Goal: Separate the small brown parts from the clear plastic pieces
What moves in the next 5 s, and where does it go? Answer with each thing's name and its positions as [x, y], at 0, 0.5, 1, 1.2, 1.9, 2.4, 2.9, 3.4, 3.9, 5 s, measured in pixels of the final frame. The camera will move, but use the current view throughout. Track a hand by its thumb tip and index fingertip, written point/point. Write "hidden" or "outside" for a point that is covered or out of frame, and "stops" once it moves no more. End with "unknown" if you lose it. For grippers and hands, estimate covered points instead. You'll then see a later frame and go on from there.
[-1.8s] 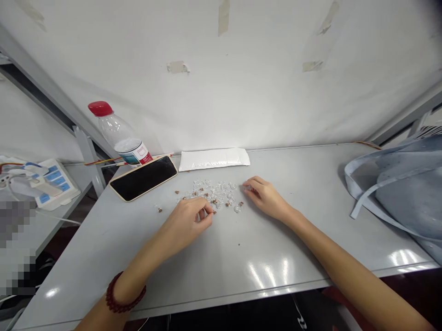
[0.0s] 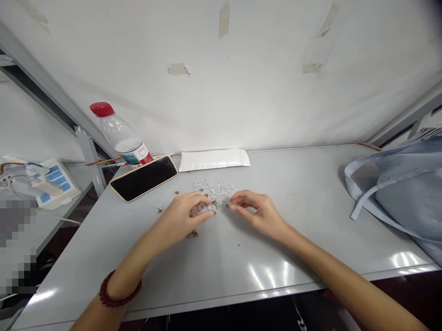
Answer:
clear plastic piece: [229, 202] [237, 197] hidden hidden hidden hidden hidden hidden hidden hidden
small brown part: [213, 209] [196, 237] hidden hidden hidden hidden hidden hidden hidden hidden
clear plastic piece: hidden hidden [232, 189] [234, 191] [224, 210] [225, 211] [224, 211] [225, 216] [231, 205] hidden
small brown part: hidden hidden hidden hidden [222, 207] [224, 209] [222, 211] [223, 217] [194, 237] hidden
left hand: [212, 213]/[212, 210] [193, 241]/[198, 240] [200, 236]/[203, 243] [207, 229]/[208, 235] [220, 207]/[220, 206] [223, 210]/[225, 211] [222, 216]/[225, 213] [221, 219]/[224, 217] [191, 238]/[195, 232] [218, 206]/[218, 209]
right hand: [234, 207]/[232, 202] [241, 199]/[239, 199] [240, 192]/[230, 189] [239, 192]/[232, 192] [228, 217]/[223, 211] [226, 217]/[227, 210] [226, 216]/[226, 212] [225, 220]/[228, 216] [236, 208]/[234, 212] [235, 201]/[229, 198]

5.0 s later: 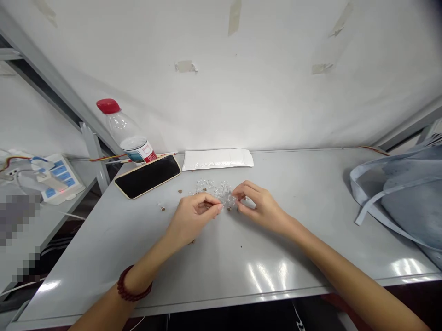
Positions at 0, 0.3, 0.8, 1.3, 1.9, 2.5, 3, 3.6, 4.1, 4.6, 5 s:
clear plastic piece: [233, 199] [231, 207] [231, 210] [233, 216] [234, 221] [233, 222] [232, 202] hidden hidden hidden hidden
clear plastic piece: hidden hidden hidden hidden hidden hidden hidden [224, 189] [228, 191] [225, 194] [222, 203]
left hand: [222, 207]/[221, 210] [229, 209]/[229, 212] [227, 211]/[233, 213] [229, 226]/[232, 218] [233, 225]/[238, 223] [232, 229]/[236, 229] [183, 209]/[181, 212] [181, 217]/[186, 218] [194, 217]/[197, 220] [209, 204]/[212, 206] [221, 206]/[221, 205]
right hand: [239, 203]/[232, 199] [234, 208]/[230, 196] [231, 213]/[227, 195] [233, 220]/[227, 199] [235, 227]/[226, 206] [233, 232]/[223, 213] [236, 205]/[231, 202] [230, 192]/[225, 193] [232, 193]/[225, 193] [231, 199]/[226, 196] [225, 206]/[221, 202]

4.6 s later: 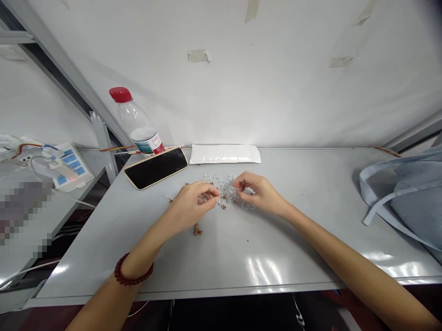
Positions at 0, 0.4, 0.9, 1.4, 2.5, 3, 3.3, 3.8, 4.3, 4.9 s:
clear plastic piece: [234, 188] [231, 196] [231, 202] [229, 201] [227, 205] hidden hidden hidden hidden hidden
left hand: [219, 197]/[221, 199] [231, 200]/[230, 199] [234, 202]/[228, 205] [235, 200]/[233, 200] [205, 206]/[205, 209] [206, 203]/[208, 206] [213, 197]/[217, 196] [227, 194]/[225, 192] [230, 198]/[229, 191] [229, 197]/[231, 190]
right hand: [240, 193]/[235, 191] [234, 200]/[231, 196] [232, 203]/[227, 200] [234, 204]/[225, 201] [235, 210]/[231, 208] [231, 194]/[227, 196] [231, 196]/[228, 197] [229, 197]/[228, 198] [229, 193]/[227, 197] [230, 190]/[227, 194]

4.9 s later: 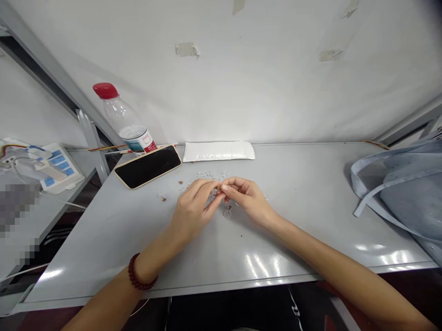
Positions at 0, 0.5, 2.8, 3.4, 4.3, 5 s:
clear plastic piece: hidden hidden hidden [237, 186] [228, 206] [231, 187]
left hand: [220, 193]/[223, 186] [219, 195]/[225, 190] [200, 208]/[199, 212] [217, 204]/[214, 207] [228, 207]/[223, 206] [190, 217]/[186, 223]

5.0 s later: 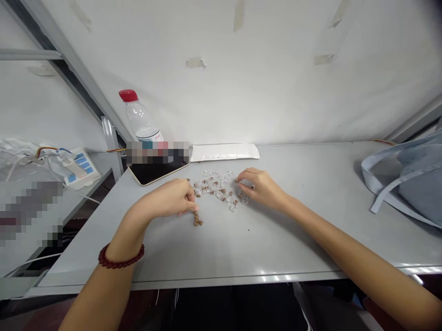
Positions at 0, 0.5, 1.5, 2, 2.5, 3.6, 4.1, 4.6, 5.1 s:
clear plastic piece: hidden [227, 173] [228, 192] [229, 182] hidden hidden hidden hidden hidden
clear plastic piece: hidden hidden hidden hidden [228, 177] [225, 184] [225, 187] [233, 178] hidden
left hand: [197, 208]/[192, 215] [195, 208]/[194, 214] [227, 193]/[224, 194] [219, 197]/[213, 201] [198, 207]/[200, 214] [225, 186]/[227, 184] [227, 191]/[227, 189] [199, 212]/[195, 213] [202, 220]/[201, 222]
right hand: [242, 184]/[236, 185] [235, 174]/[226, 175] [235, 192]/[224, 198] [234, 184]/[227, 187] [230, 179]/[226, 180] [228, 190]/[223, 189] [227, 189]/[224, 193] [236, 179]/[232, 179] [230, 179]/[223, 179]

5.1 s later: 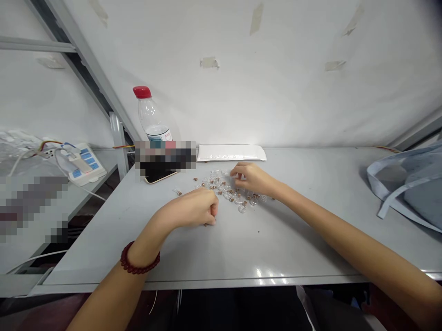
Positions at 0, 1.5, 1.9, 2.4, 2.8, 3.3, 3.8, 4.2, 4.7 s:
clear plastic piece: [232, 177] [244, 182] [241, 186] [239, 189] [248, 176] hidden hidden hidden hidden
small brown part: hidden [242, 183] [238, 186] [237, 191] [224, 198] [221, 217] stops
clear plastic piece with brown part: hidden hidden hidden hidden hidden hidden [229, 184] [237, 192] [240, 192]
left hand: [213, 221]/[212, 222] [245, 191]/[247, 179] [243, 190]/[245, 185] [244, 194]/[243, 189] [228, 203]/[226, 196] [216, 218]/[216, 221] [218, 204]/[219, 206] [238, 194]/[234, 193] [243, 195]/[235, 193]
right hand: [239, 180]/[231, 180] [246, 183]/[243, 183] [242, 188]/[244, 186] [241, 188]/[241, 185] [248, 181]/[249, 174] [238, 178]/[234, 176] [235, 189]/[229, 187] [241, 196]/[234, 193] [239, 192]/[233, 196]

